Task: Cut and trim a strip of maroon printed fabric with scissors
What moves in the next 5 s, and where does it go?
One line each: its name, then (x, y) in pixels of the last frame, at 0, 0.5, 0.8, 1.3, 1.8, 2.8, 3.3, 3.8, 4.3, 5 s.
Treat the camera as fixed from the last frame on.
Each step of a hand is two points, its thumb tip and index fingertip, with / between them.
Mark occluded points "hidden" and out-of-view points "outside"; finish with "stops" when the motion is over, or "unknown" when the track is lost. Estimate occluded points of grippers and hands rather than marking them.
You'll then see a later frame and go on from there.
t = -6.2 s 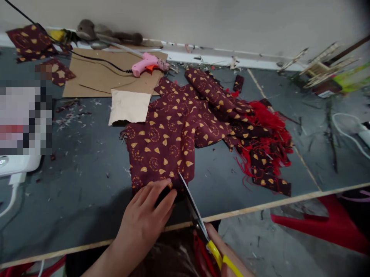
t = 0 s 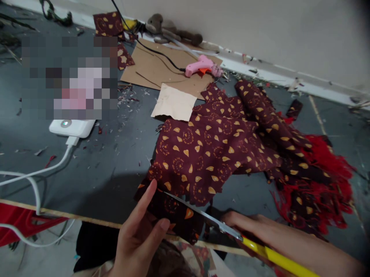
scissors with yellow and red handles: (239, 237) (236, 238) (237, 239) (232, 237) (234, 238) (231, 238) (231, 239) (239, 177) (261, 173) (299, 166)
large maroon printed fabric with red fringe: (239, 149) (239, 149) (239, 149) (239, 149) (239, 149) (239, 149) (239, 149) (263, 146) (285, 142) (319, 135)
strip of maroon printed fabric: (171, 210) (171, 211) (173, 213) (175, 215) (176, 216) (181, 221) (182, 221) (177, 196) (173, 173) (193, 164)
left hand: (164, 216)/(152, 184) (164, 215)/(145, 181) (164, 216)/(143, 179) (166, 218)/(145, 179) (165, 222)/(153, 220) (170, 228)/(159, 230) (173, 224)/(161, 229) unknown
right hand: outside/(230, 237) outside/(222, 227) outside/(225, 232) outside/(217, 224) outside/(222, 226) outside/(217, 225) outside/(214, 224) (226, 182)/(228, 170) unknown

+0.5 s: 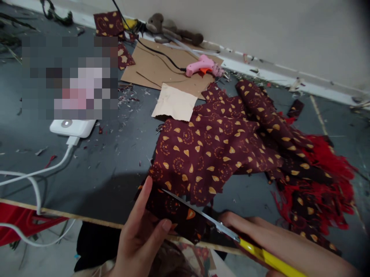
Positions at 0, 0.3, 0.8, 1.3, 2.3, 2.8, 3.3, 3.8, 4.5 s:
scissors with yellow and red handles: (237, 239) (238, 239) (233, 237) (235, 239) (232, 238) (232, 239) (239, 177) (262, 173) (301, 166)
large maroon printed fabric with red fringe: (239, 149) (239, 149) (239, 149) (239, 149) (239, 149) (239, 149) (264, 146) (286, 142) (321, 136)
strip of maroon printed fabric: (172, 212) (174, 214) (176, 215) (176, 217) (181, 221) (182, 221) (178, 196) (174, 173) (194, 164)
left hand: (165, 215)/(145, 181) (165, 217)/(143, 179) (167, 219)/(146, 180) (166, 222)/(154, 220) (170, 228)/(160, 231) (173, 224)/(162, 229) unknown
right hand: outside/(223, 228) outside/(225, 232) outside/(217, 224) outside/(223, 226) outside/(218, 225) outside/(214, 224) (227, 183)/(229, 170) unknown

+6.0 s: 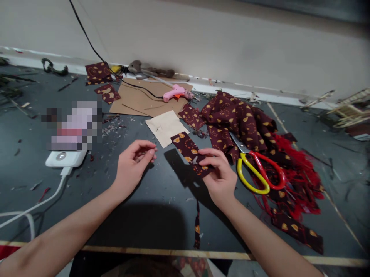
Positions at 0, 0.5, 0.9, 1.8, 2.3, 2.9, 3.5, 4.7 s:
strip of maroon printed fabric: (192, 155) (166, 164) (168, 163) (171, 166) (171, 193) (171, 194) (174, 190) (166, 174)
left hand: (156, 150)/(154, 148) (172, 162)/(179, 157) (177, 166)/(180, 159) (177, 171)/(183, 161) (175, 184)/(170, 197) (175, 172)/(171, 186) (174, 178)/(185, 175) (163, 167)/(178, 169)
right hand: (200, 165)/(200, 166) (183, 188)/(177, 174) (181, 176)/(177, 176) (180, 178)/(178, 180) (182, 176)/(184, 177) (180, 175)/(181, 178) (216, 159)/(211, 158) unknown

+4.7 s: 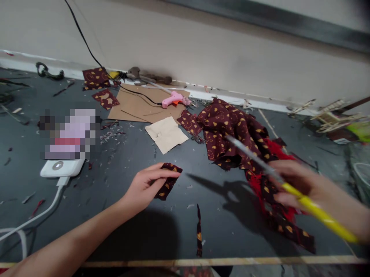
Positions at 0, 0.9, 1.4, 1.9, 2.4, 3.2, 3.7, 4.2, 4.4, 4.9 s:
strip of maroon printed fabric: (167, 182) (164, 174) (167, 176) (167, 176) (167, 177) (167, 176) (166, 176) (168, 177) (169, 178) (170, 180)

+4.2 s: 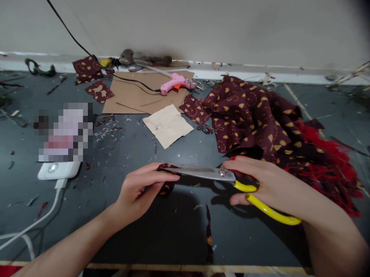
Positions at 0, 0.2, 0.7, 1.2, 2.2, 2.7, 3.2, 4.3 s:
scissors with yellow and red handles: (235, 182) (234, 183) (233, 184) (233, 184) (236, 174) (235, 172) (265, 160) (222, 178)
strip of maroon printed fabric: (167, 179) (168, 181) (169, 184) (170, 183) (170, 187) (169, 186) (148, 179) (152, 182)
left hand: (164, 178)/(180, 179) (166, 179)/(182, 180) (166, 181)/(183, 183) (165, 181)/(183, 182) (165, 177)/(181, 174) (165, 176)/(173, 171) (154, 159)/(160, 161) (161, 166)/(164, 167)
right hand: (228, 200)/(220, 170) (226, 201)/(219, 172) (224, 201)/(218, 174) (225, 200)/(218, 173) (224, 191)/(220, 162) (223, 187)/(219, 161) (239, 172)/(228, 151) (210, 195)/(210, 168)

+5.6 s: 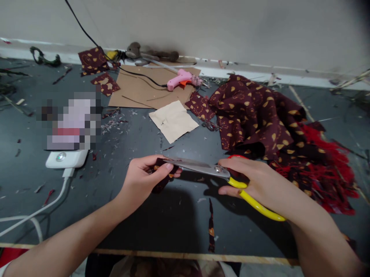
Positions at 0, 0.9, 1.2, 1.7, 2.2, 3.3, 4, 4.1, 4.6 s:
scissors with yellow and red handles: (230, 178) (231, 178) (230, 178) (229, 177) (225, 181) (229, 170) (226, 176) stops
strip of maroon printed fabric: (163, 175) (164, 176) (163, 177) (164, 179) (169, 186) (162, 177) stops
left hand: (172, 164)/(175, 167) (174, 164)/(177, 166) (175, 163)/(177, 166) (172, 162)/(177, 166) (178, 173)/(184, 177) (171, 156)/(174, 159) (170, 162)/(173, 163) (169, 163)/(174, 165) (171, 162)/(174, 167)
right hand: (219, 191)/(217, 170) (220, 188)/(220, 171) (218, 188)/(219, 172) (218, 195)/(216, 169) (214, 199)/(213, 174) (216, 183)/(217, 159) (216, 189)/(216, 167) (215, 189)/(216, 167) (215, 187)/(217, 170)

